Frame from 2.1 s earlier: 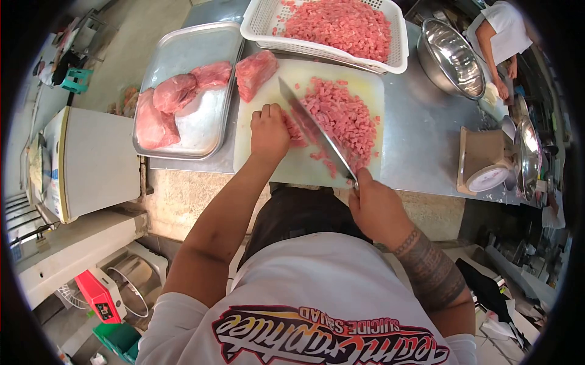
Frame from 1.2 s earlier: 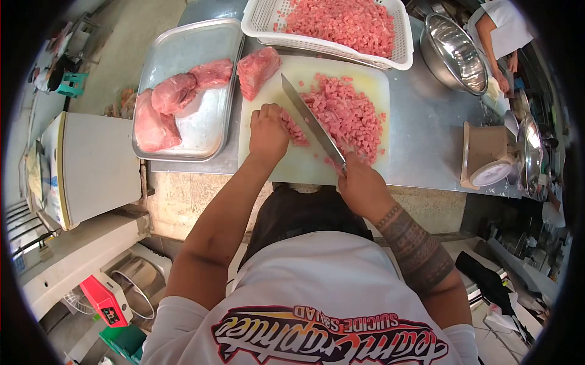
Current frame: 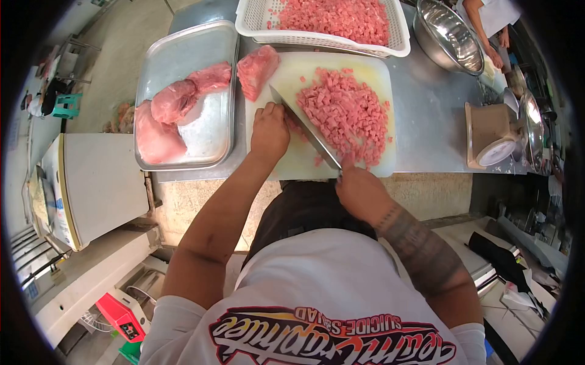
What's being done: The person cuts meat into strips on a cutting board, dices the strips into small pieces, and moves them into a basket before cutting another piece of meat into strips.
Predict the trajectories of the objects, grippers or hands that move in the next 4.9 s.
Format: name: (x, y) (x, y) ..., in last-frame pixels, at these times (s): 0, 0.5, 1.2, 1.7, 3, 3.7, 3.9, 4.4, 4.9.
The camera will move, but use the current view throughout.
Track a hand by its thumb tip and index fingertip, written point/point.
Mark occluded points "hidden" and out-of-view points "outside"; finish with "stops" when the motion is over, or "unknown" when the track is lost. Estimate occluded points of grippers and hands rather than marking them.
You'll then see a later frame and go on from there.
steel cleaver: (307, 130) (318, 129) (314, 132) (315, 121) (381, 112) (388, 128) (368, 128) (383, 144) (380, 61)
pile of diced meat: (346, 113) (346, 113) (346, 113) (346, 113) (344, 119) (341, 114) (339, 110) (348, 107) (354, 9)
left hand: (280, 118)/(282, 112) (277, 120)/(279, 116) (274, 121)/(276, 121) (270, 127)/(279, 120) (298, 117)/(286, 85) (382, 158)/(375, 120) (385, 153)/(375, 119) (393, 156)/(387, 121) (386, 30)/(384, 2)
right hand: (341, 181)/(346, 171) (351, 180)/(357, 164) (347, 184)/(354, 174) (340, 174)/(348, 166) (397, 154)/(399, 147) (396, 169)/(395, 166) (371, 167)/(372, 163) (384, 178)/(383, 175) (392, 79)/(383, 68)

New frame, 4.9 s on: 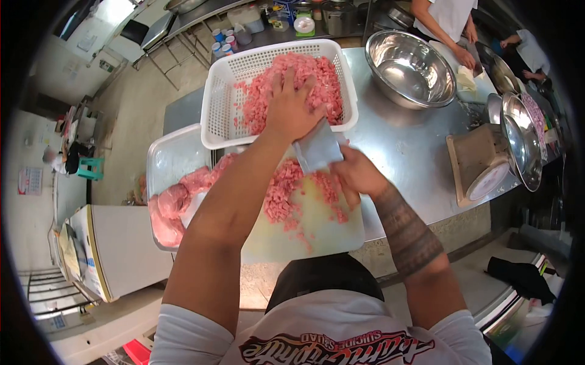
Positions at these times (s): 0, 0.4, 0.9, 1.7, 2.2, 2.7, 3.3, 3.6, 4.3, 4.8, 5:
steel cleaver: (319, 149) (371, 201) (300, 189) (338, 215) (311, 212) (326, 181) (326, 216) (280, 203) (397, 221) (396, 199) (388, 198)
pile of diced meat: (291, 96) (294, 188) (285, 208) (307, 211) (298, 205) (290, 94) hidden hidden hidden hidden hidden
left hand: (324, 109)/(313, 77) (278, 154)/(275, 144) (261, 191)/(259, 174) (324, 243)/(314, 208) (320, 237)/(309, 209) (313, 98)/(299, 73) (303, 234)/(300, 199) (294, 230)/(275, 201) (302, 122)/(298, 111) (309, 124)/(304, 117) (312, 127)/(305, 122)
right hand: (333, 165)/(325, 154) (385, 247)/(388, 243) (338, 218)/(341, 218) (342, 255)/(343, 249) (309, 259)/(308, 253) (347, 227)/(345, 227) (333, 256)/(335, 251) (286, 253)/(293, 250) (391, 265)/(391, 259) (405, 241)/(403, 237) (401, 238)/(401, 236)

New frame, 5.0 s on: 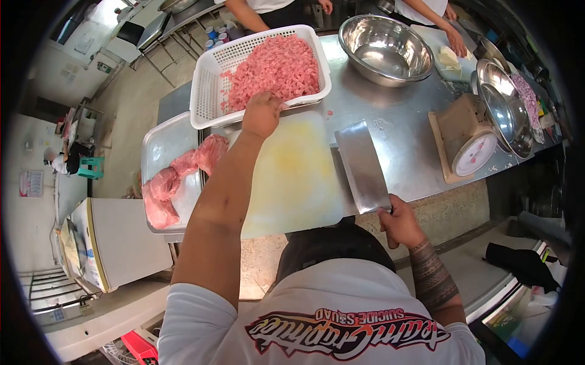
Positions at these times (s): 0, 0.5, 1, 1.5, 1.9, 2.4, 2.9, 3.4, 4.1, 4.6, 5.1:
steel cleaver: (364, 169) (385, 186) (403, 188) (411, 191) (402, 182) (355, 166) (311, 161) (285, 196) (286, 183) (296, 186) (277, 194)
wedge-shaped chunk of raw meat: (213, 152) (213, 152) (213, 152) (213, 152) (213, 152) (213, 152) (215, 106) (221, 158) (261, 169) (261, 169) (259, 181)
left hand: (286, 105)/(280, 101) (251, 129)/(245, 131) (317, 110)/(311, 109) (356, 140)/(357, 137) (282, 89)/(277, 84) (278, 127)/(269, 107) (209, 111)/(214, 97) (210, 147)/(217, 153) (219, 186)/(220, 181) (219, 142)/(215, 133) (247, 183)/(247, 178)
right hand: (380, 210)/(380, 208) (397, 226)/(397, 224) (413, 228)/(416, 228) (420, 231)/(420, 229) (414, 222)/(415, 220) (371, 209)/(368, 205) (317, 218)/(315, 209) (305, 241)/(313, 238) (310, 222)/(316, 214) (315, 241)/(316, 224) (310, 242)/(305, 222)

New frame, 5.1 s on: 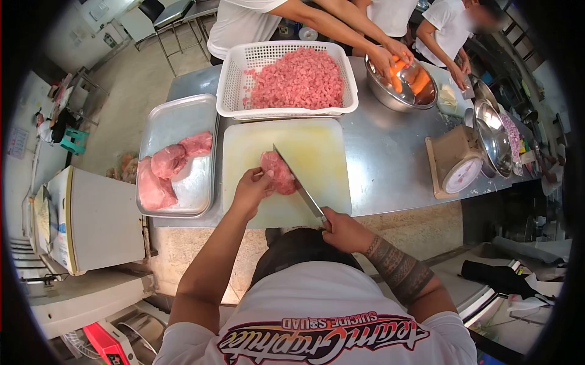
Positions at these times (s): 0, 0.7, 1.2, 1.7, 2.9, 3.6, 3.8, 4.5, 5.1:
steel cleaver: (300, 185) (300, 181) (299, 184) (274, 160) (283, 174) (273, 169) (269, 162) (284, 183) (264, 162)
left hand: (271, 171)/(264, 168) (272, 182)/(268, 165) (274, 183)/(271, 163) (273, 181)/(272, 163) (274, 182)/(270, 166) (277, 181)/(269, 164) (278, 183)/(268, 166) (269, 183)/(267, 170) (272, 183)/(266, 168)
right hand: (327, 233)/(322, 215) (331, 232)/(333, 224) (337, 241)/(337, 228) (306, 209)/(306, 202) (319, 231)/(320, 217) (301, 210)/(302, 207) (295, 202)/(298, 199) (318, 242)/(321, 231) (293, 206)/(295, 198)

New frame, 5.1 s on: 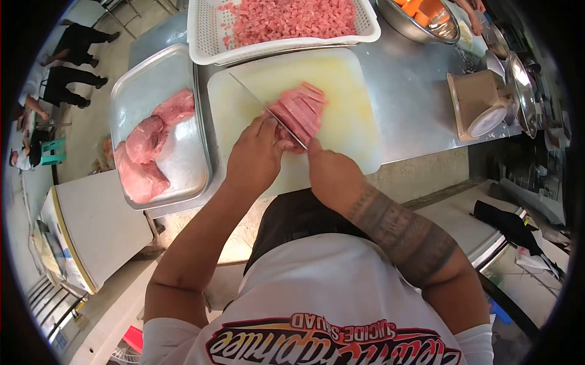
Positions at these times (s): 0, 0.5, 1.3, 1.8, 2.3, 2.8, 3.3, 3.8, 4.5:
steel cleaver: (271, 114) (292, 126) (278, 130) (282, 133) (290, 121) (376, 121) (381, 119) (376, 114) (371, 110)
left hand: (288, 142)/(277, 122) (286, 142)/(274, 124) (287, 143)/(275, 136) (287, 143)/(274, 129) (271, 127)/(259, 118) (261, 72)/(248, 78) (280, 102)/(288, 86) (294, 106)/(326, 102) (281, 104)/(311, 90)
right hand: (319, 166)/(319, 155) (339, 180)/(342, 170) (335, 195)/(334, 186) (331, 190)/(330, 180) (338, 172)/(342, 161) (386, 182)/(393, 172) (382, 181)/(389, 173) (378, 178)/(386, 171) (379, 172)/(386, 167)

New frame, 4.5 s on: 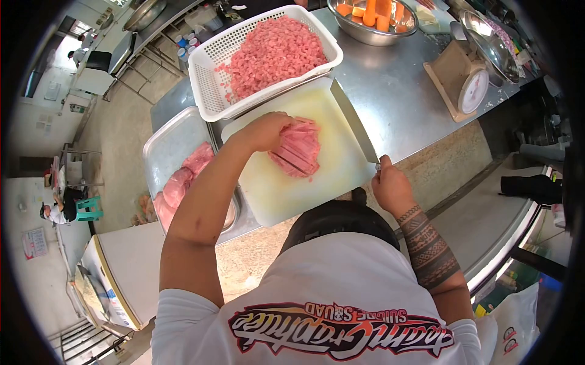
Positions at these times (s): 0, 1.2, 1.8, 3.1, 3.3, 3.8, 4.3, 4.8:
steel cleaver: (355, 123) (321, 140) (291, 171) (306, 162) (302, 169) (301, 166) (294, 169) (274, 158)
left hand: (280, 140)/(301, 122) (282, 165)/(273, 160) (287, 171)/(281, 166) (289, 177)/(274, 169) (293, 174)/(278, 166) (280, 171)/(267, 162) (284, 169)/(280, 164) (283, 170)/(278, 167)
right hand: (377, 175)/(383, 169) (374, 191)/(374, 178) (348, 222)/(347, 211) (356, 210)/(356, 197) (352, 215)/(354, 204) (353, 217)/(353, 205) (350, 220)/(350, 209) (323, 201)/(321, 191)

